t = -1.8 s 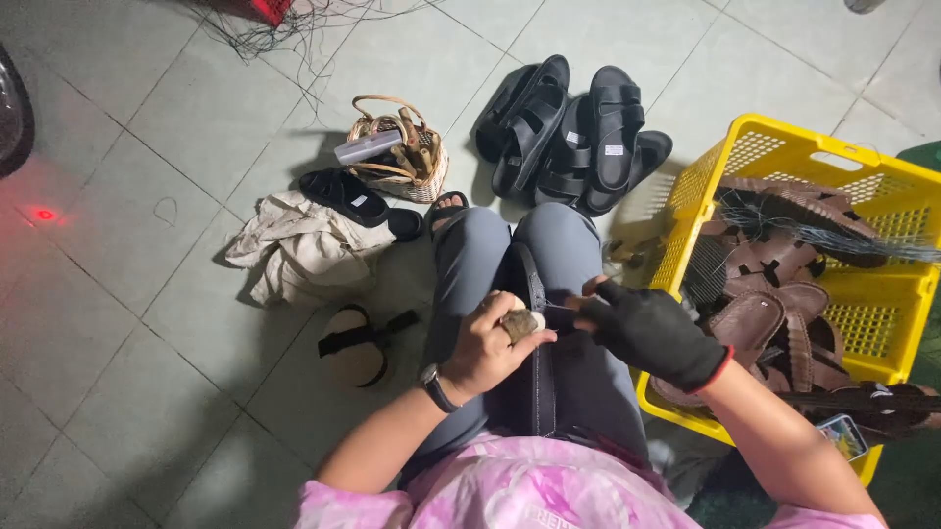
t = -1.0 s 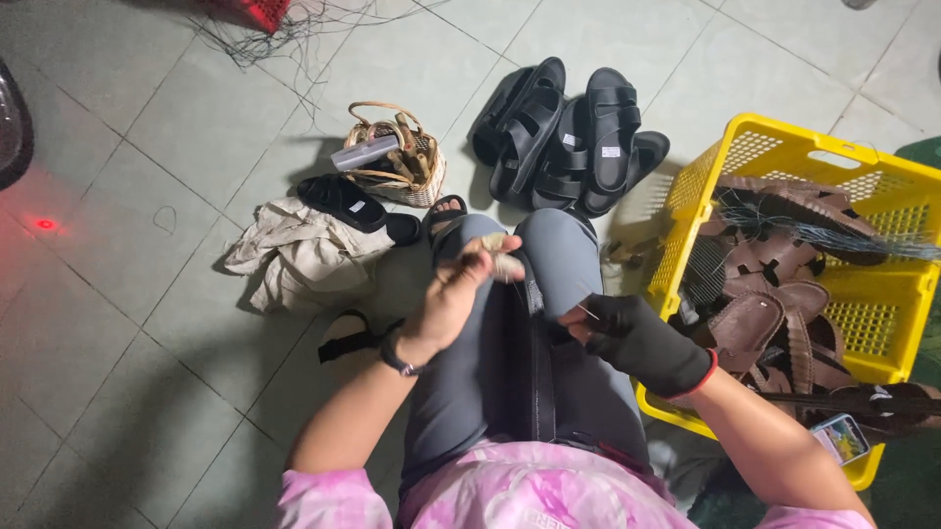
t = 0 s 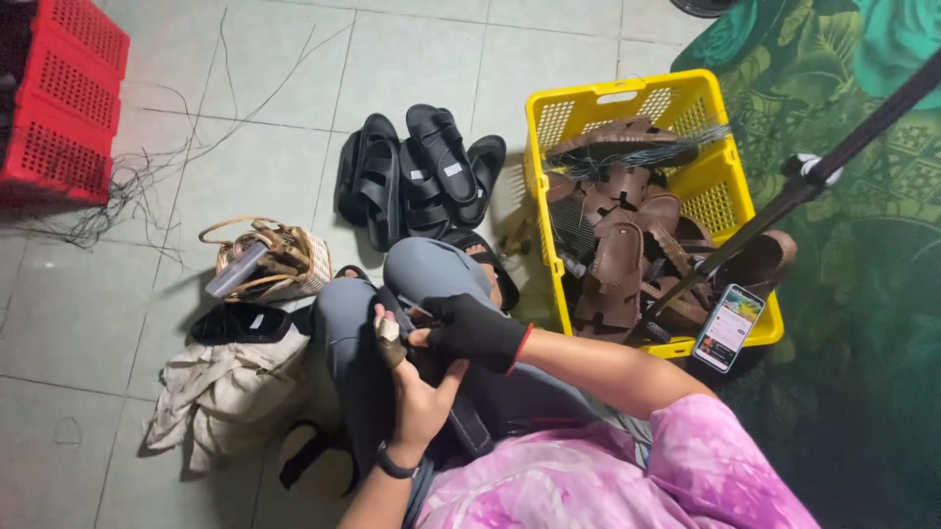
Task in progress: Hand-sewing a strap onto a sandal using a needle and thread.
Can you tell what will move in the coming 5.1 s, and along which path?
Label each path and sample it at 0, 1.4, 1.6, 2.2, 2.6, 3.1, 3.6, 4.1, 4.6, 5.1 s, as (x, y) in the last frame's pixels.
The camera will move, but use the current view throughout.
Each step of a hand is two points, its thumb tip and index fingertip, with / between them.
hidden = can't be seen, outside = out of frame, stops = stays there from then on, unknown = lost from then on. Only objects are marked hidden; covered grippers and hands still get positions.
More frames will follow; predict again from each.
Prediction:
black sandal with stitched sole: (438, 375) (506, 305) (502, 306) (500, 304) (510, 315) (495, 304) (509, 309) stops
sewing awl needle: (416, 312) (522, 296) (515, 295) (514, 292) (520, 285) (520, 283) (519, 292) (535, 326) (583, 304) (530, 302)
sewing thread: hidden hidden hidden hidden hidden hidden (504, 295) (520, 291) (530, 294) (513, 297)
left hand: (461, 357)/(386, 318) (527, 327)/(491, 259) (524, 327)/(487, 259) (522, 330)/(490, 257) (520, 313)/(496, 253) (500, 317)/(476, 310) (503, 304)/(489, 287) (530, 307)/(514, 311) (514, 323)/(502, 326) (512, 323)/(499, 329)
right hand: (412, 340)/(423, 335) (547, 323)/(540, 308) (540, 316)/(534, 301) (553, 312)/(534, 290) (562, 312)/(543, 285) (552, 313)/(550, 295) (549, 312)/(549, 312) (571, 360)/(543, 328) (614, 280)/(585, 305) (553, 319)/(546, 301)

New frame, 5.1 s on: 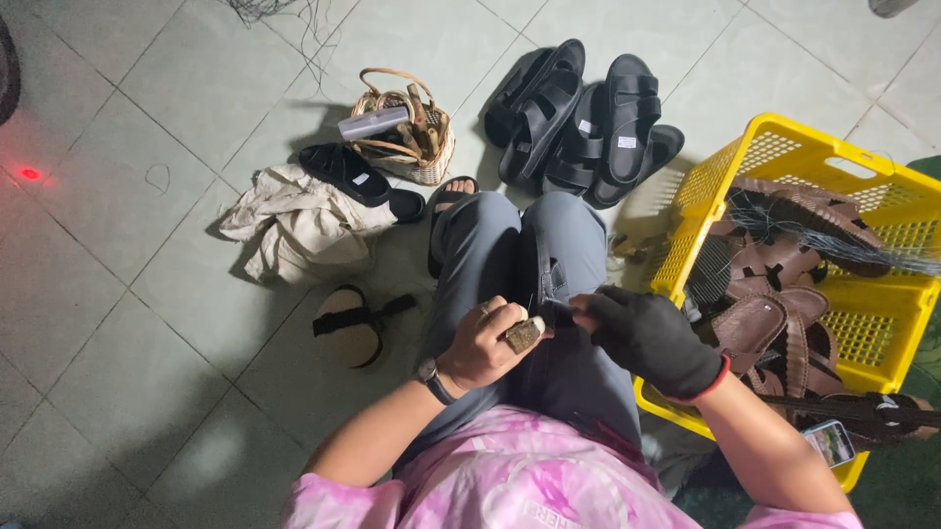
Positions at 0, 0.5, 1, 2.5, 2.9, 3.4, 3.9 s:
sewing awl needle: (562, 306) (581, 292) hidden (553, 285) (556, 287) (563, 287) (553, 283)
sewing thread: (547, 298) (551, 297) (589, 292) hidden hidden hidden hidden
left hand: (544, 325)/(530, 329) (552, 328)/(533, 330) (556, 337)/(536, 333) (541, 318)/(532, 229) (549, 316)/(545, 224) (559, 328)/(554, 243) (558, 319)/(538, 221)
right hand: (583, 327)/(579, 308) (606, 324)/(597, 296) (709, 277)/(664, 291) (581, 317)/(565, 283) (595, 319)/(567, 281) (603, 338)/(580, 300) (573, 313)/(562, 269)

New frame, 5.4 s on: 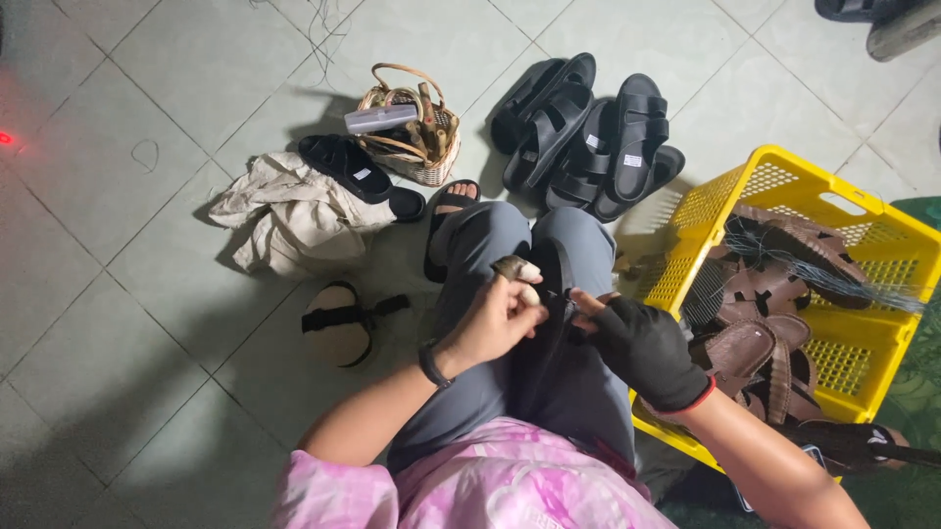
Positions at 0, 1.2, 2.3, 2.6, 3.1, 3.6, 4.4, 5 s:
sewing awl needle: (562, 297) (586, 303) (583, 304) (582, 304) (594, 311) (602, 291) (564, 288) (554, 288)
sewing thread: (550, 297) (563, 306) (601, 306) (559, 304) (544, 290) (528, 290) hidden hidden
left hand: (543, 313)/(538, 277) (562, 332)/(550, 331) (557, 352)/(549, 330) (552, 312)/(539, 327) (542, 282)/(536, 303) (541, 310)/(504, 290) (553, 328)/(547, 246) (555, 333)/(560, 245)
right hand: (583, 326)/(576, 296) (607, 341)/(600, 306) (729, 312)/(753, 286) (577, 328)/(579, 279) (571, 314)/(567, 305) (567, 304)/(561, 300) (605, 317)/(581, 290) (606, 337)/(575, 287)

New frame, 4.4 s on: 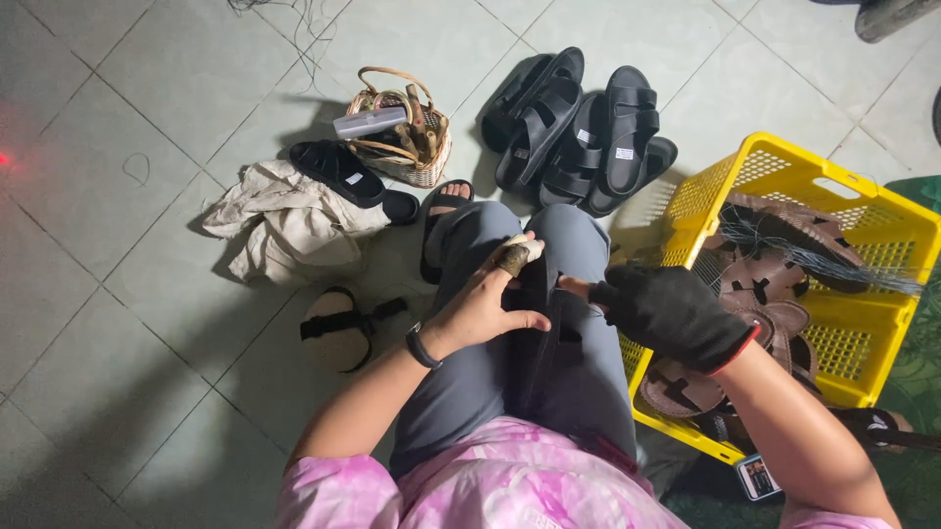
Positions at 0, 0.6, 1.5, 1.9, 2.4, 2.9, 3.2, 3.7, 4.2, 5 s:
black sandal with stitched sole: (538, 323) (543, 328) (539, 322) (544, 323) (547, 324) (546, 328) (544, 330) (549, 335) stops
sewing awl needle: (559, 285) (549, 285) (548, 290) (562, 287) (569, 307) (588, 314) (617, 320) (576, 313) (578, 324) (584, 303)
sewing thread: hidden hidden (531, 288) (554, 287) (560, 298) (565, 303) (584, 309) (572, 305) (573, 317) (606, 283)
left hand: (549, 325)/(540, 243) (551, 330)/(553, 242) (528, 301)/(518, 279) (555, 299)/(542, 282) (563, 313)/(540, 312) (557, 315)/(549, 308) (573, 332)/(553, 298) (582, 303)/(566, 288) (582, 318)/(574, 304) (580, 319)/(566, 253)
right hand: (601, 312)/(576, 286) (602, 332)/(569, 284) (576, 318)/(581, 302) (612, 328)/(585, 291) (593, 342)/(580, 306) (607, 350)/(613, 333) (613, 348)/(615, 344) (580, 319)/(582, 317) (580, 334)/(581, 337) (692, 272)/(691, 249)

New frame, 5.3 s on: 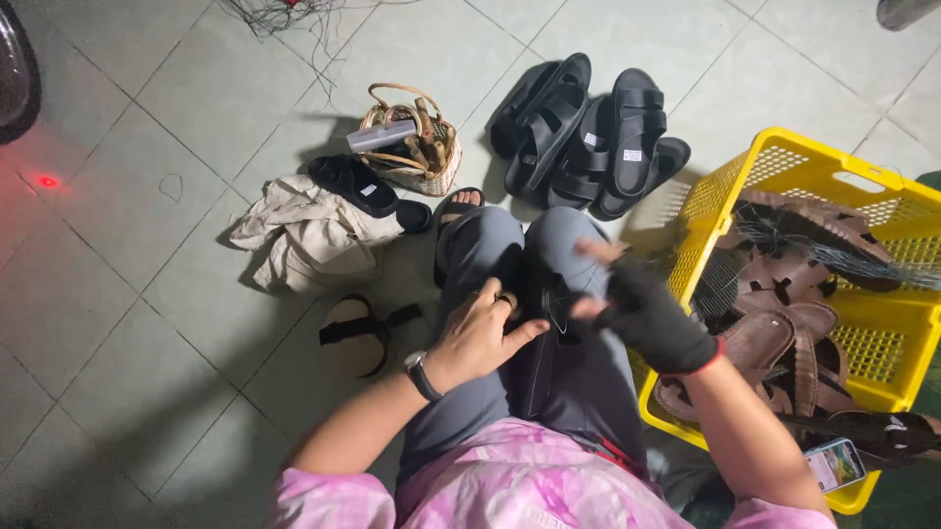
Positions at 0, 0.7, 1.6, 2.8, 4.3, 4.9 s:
sewing awl needle: (582, 294) (586, 299) (557, 298) (564, 250) (558, 294) (555, 297)
sewing thread: (556, 312) (534, 294) hidden (534, 285) (512, 284) hidden
left hand: (546, 326)/(509, 322) (534, 301)/(519, 297) (546, 333)/(538, 244) (521, 302)/(525, 329) (492, 283)/(474, 235) (547, 333)/(543, 241)
right hand: (566, 312)/(579, 239) (572, 304)/(568, 294) (585, 333)/(578, 307) (534, 258)/(531, 253) (595, 324)/(576, 292) (600, 328)/(571, 295)

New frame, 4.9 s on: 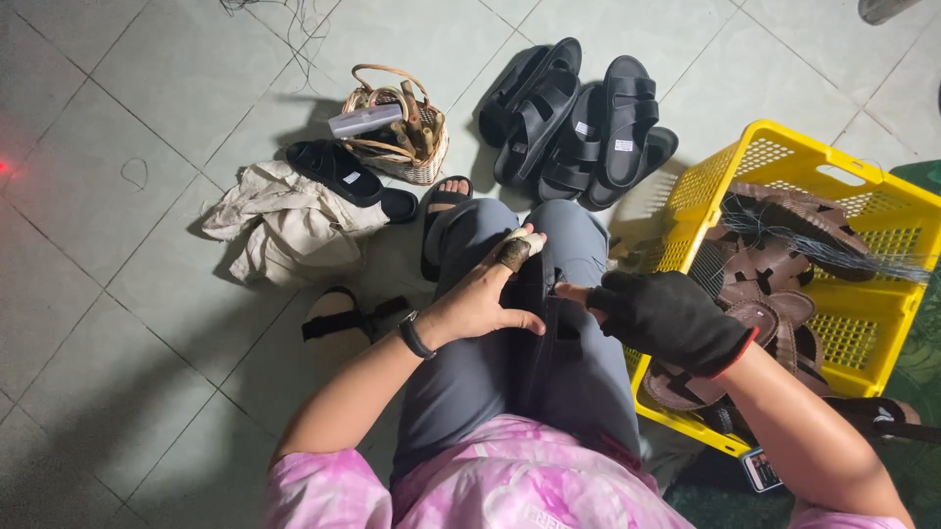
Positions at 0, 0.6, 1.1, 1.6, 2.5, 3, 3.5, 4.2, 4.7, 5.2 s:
sewing awl needle: (554, 294) (554, 292) (555, 293) (542, 290) (564, 299) (588, 302) (562, 330) (550, 301) (571, 409) (628, 414)
sewing thread: hidden hidden hidden hidden (546, 275) (563, 295) (550, 300) (540, 289) (505, 276) (527, 293)
left hand: (547, 331)/(541, 237) (551, 334)/(545, 239) (553, 337)/(546, 243) (545, 333)/(543, 237) (534, 295)/(532, 282) (567, 316)/(546, 283) (546, 323)/(528, 277) (519, 282)/(534, 247) (430, 247)/(449, 268) (507, 306)/(504, 295)
right hand: (600, 325)/(570, 292) (597, 332)/(576, 286) (598, 336)/(591, 300) (582, 324)/(558, 288) (578, 315)/(567, 289) (632, 356)/(606, 304) (568, 333)/(567, 347) (566, 291)/(571, 286) (569, 410)/(561, 384) (624, 427)/(596, 404)

